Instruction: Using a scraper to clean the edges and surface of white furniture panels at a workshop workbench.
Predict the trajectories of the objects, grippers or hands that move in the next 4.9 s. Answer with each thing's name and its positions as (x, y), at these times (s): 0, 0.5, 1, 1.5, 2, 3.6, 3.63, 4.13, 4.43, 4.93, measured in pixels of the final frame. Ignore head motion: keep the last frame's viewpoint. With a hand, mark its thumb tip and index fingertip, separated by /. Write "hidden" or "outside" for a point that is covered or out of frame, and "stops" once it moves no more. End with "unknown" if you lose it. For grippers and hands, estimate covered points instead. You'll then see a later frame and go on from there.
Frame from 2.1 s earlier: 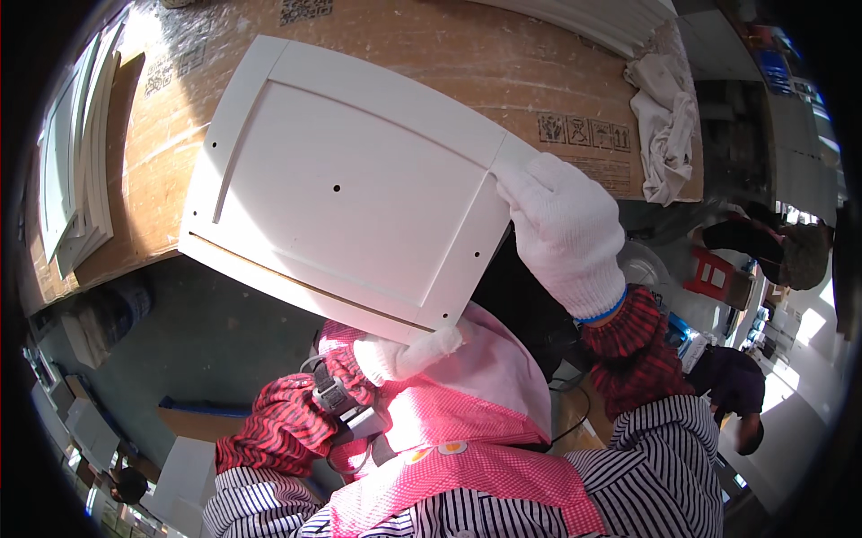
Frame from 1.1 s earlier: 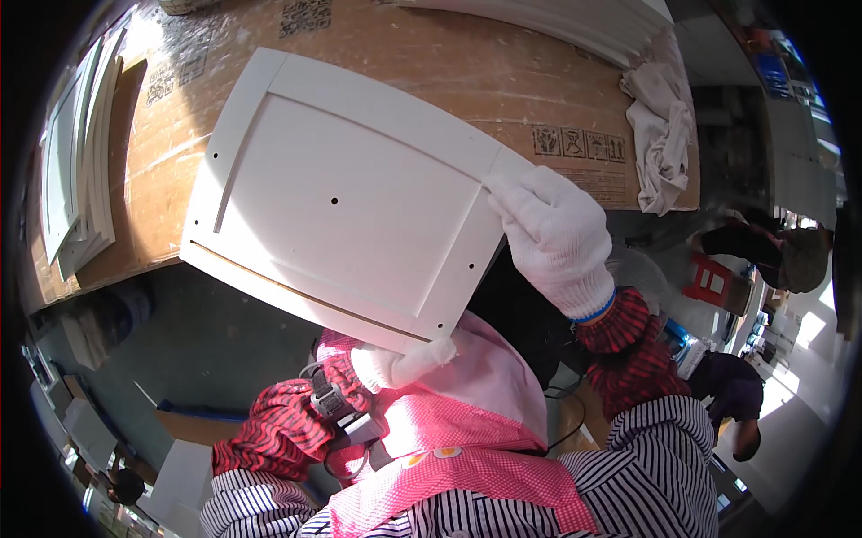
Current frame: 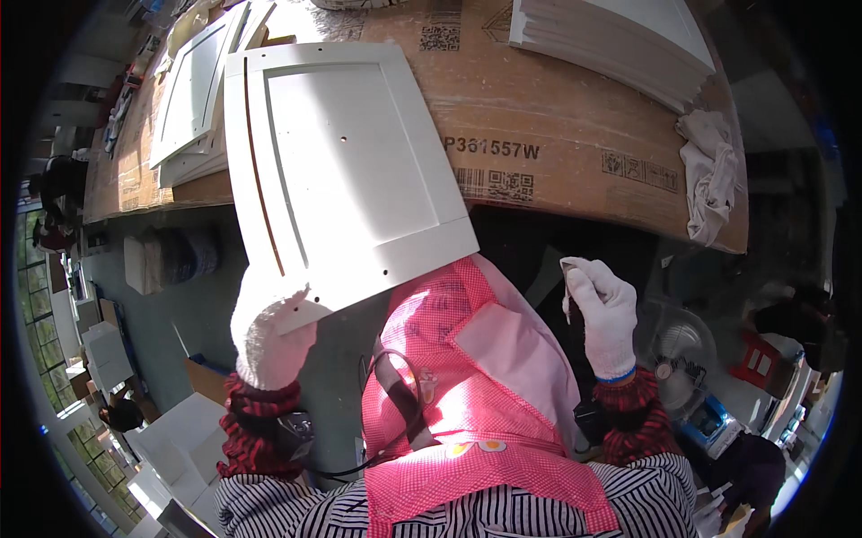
white framed cabinet panel: (346, 159) (394, 175) (401, 176) (399, 190) (399, 169) (400, 176) stops
small thin scraper: (566, 285) (566, 337) (528, 152) (510, 171) (475, 223) (504, 144) (503, 143) (502, 151) stops
left hand: (310, 305)/(310, 286) (386, 293)/(402, 242) (385, 296)/(404, 237) (351, 283)/(380, 254) (322, 236)/(353, 218) (325, 243)/(350, 225) stops
right hand: (569, 274)/(558, 264) (560, 293)/(540, 287) (526, 170)/(523, 152) (527, 184)/(516, 167) (504, 219)/(478, 207) (529, 163)/(500, 143) (530, 157)/(501, 134) (528, 162)/(501, 143) stops

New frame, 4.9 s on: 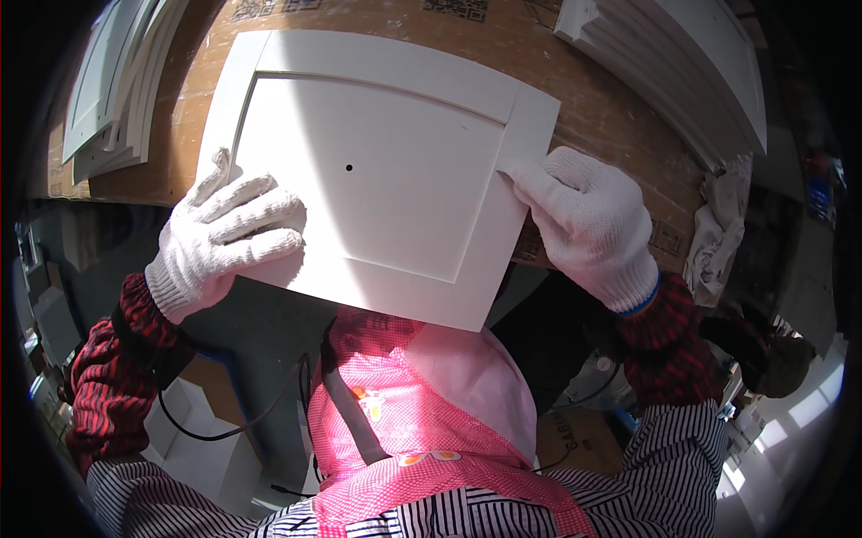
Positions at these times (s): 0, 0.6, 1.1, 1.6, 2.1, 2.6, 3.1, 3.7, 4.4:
white framed cabinet panel: (357, 171) (357, 169) (351, 165) (356, 158) (354, 166) (350, 167) (504, 196) (520, 195) (516, 197)
small thin scraper: (505, 176) (460, 268) (450, 282) (446, 306) (464, 269) (492, 151) (607, 116) hidden hidden
left hand: (255, 255)/(289, 239) (251, 250)/(290, 234) (245, 247)/(287, 228) (245, 236)/(288, 220) (250, 244)/(290, 229) (248, 244)/(286, 230) (455, 343)/(491, 296) (391, 155)/(367, 68) (383, 155)/(361, 70)
right hand: (530, 199)/(507, 168) (485, 284)/(472, 273) (479, 312)/(459, 287) (484, 328)/(452, 296) (486, 286)/(465, 265) (511, 171)/(497, 148) (611, 131)/(612, 110) (419, 139)/(417, 122) (576, 104)/(582, 102)

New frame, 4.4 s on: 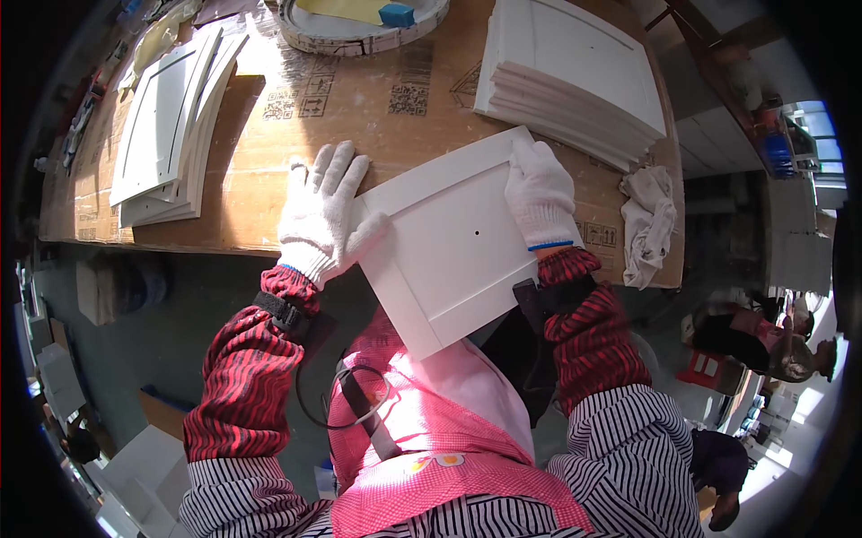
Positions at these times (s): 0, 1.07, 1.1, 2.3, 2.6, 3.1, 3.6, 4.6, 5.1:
small thin scraper: hidden hidden hidden (453, 182) (444, 194) (496, 141) (517, 135) (538, 133) (539, 134)
right hand: (506, 157)/(511, 154) (512, 180)/(511, 169) (512, 175)/(511, 165) (470, 195)/(468, 184) (452, 198)/(453, 196) (498, 151)/(500, 143) (521, 142)/(524, 132) (534, 140)/(537, 132) (539, 141)/(542, 137)

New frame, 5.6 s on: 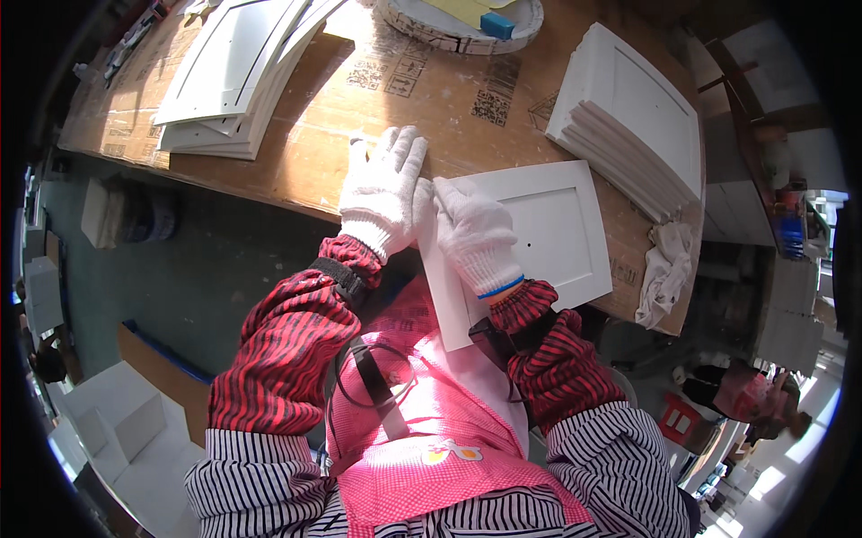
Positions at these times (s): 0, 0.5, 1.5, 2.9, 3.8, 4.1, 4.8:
white framed cabinet panel: (525, 245) (518, 245) (526, 245) (517, 237) (469, 183) (473, 185) (468, 172)
small thin scraper: (545, 167) (480, 169) hidden (504, 261) (566, 244) (513, 267) (505, 277)
left hand: (419, 182)/(417, 141) (409, 172)/(403, 127) (410, 172)/(409, 135) (413, 178)/(417, 161) (489, 288)/(484, 292) (439, 168)/(412, 151) (428, 123)/(395, 90)
right hand: (440, 205)/(435, 182) (481, 184)/(483, 168) (454, 209)/(454, 191) (513, 272)/(503, 256) (571, 253)/(562, 254) (516, 281)/(517, 265) (505, 292)/(514, 272)

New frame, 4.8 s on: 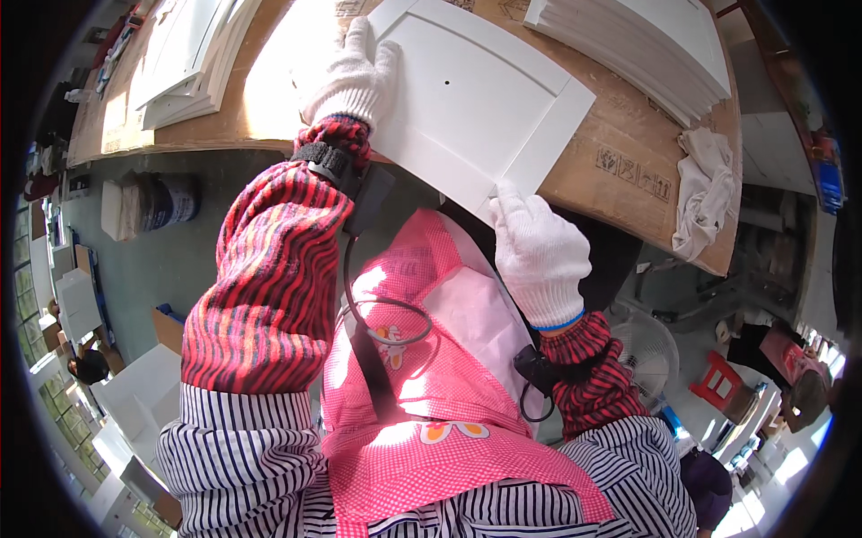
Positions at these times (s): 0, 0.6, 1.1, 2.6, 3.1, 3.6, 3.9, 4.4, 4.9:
small thin scraper: (494, 192) (497, 192) (500, 186) (488, 203) (491, 198) (489, 203) (478, 214) (499, 180) (485, 203)
left hand: (389, 42)/(354, 20) (373, 43)/(360, 23) (371, 43)/(357, 23) unknown

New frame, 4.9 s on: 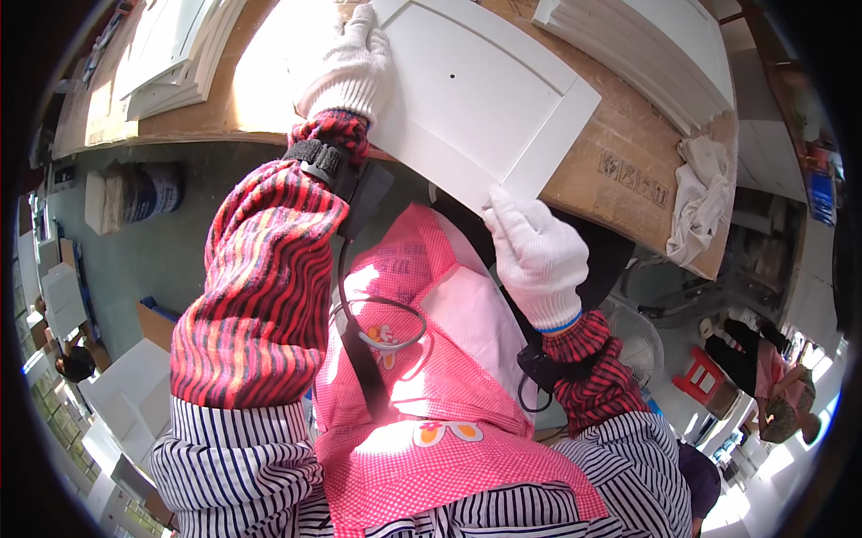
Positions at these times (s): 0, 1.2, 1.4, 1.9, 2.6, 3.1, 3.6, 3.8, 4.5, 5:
white framed cabinet panel: (454, 82) (442, 71) (439, 73) (445, 77) (435, 112) (436, 114) (431, 115) hidden hidden hidden
small thin scraper: (488, 203) (528, 149) (493, 183) (498, 174) (552, 143) (609, 120) (550, 139) (564, 125) (551, 142) (583, 114)
left hand: (372, 31)/(362, 8) (373, 25)/(362, 5) (365, 30)/(355, 9) (395, 38)/(372, 6) (393, 69)/(388, 25) (386, 64)/(385, 25) (381, 66)/(378, 27) unknown
right hand: (499, 216)/(498, 187) (532, 173)/(537, 153) (511, 190)/(513, 168) (516, 186)/(513, 158) (568, 168)/(562, 145) (598, 135)/(598, 119) (561, 149)/(559, 129) (566, 146)/(563, 129) (564, 154)/(561, 131) (583, 134)/(581, 117)

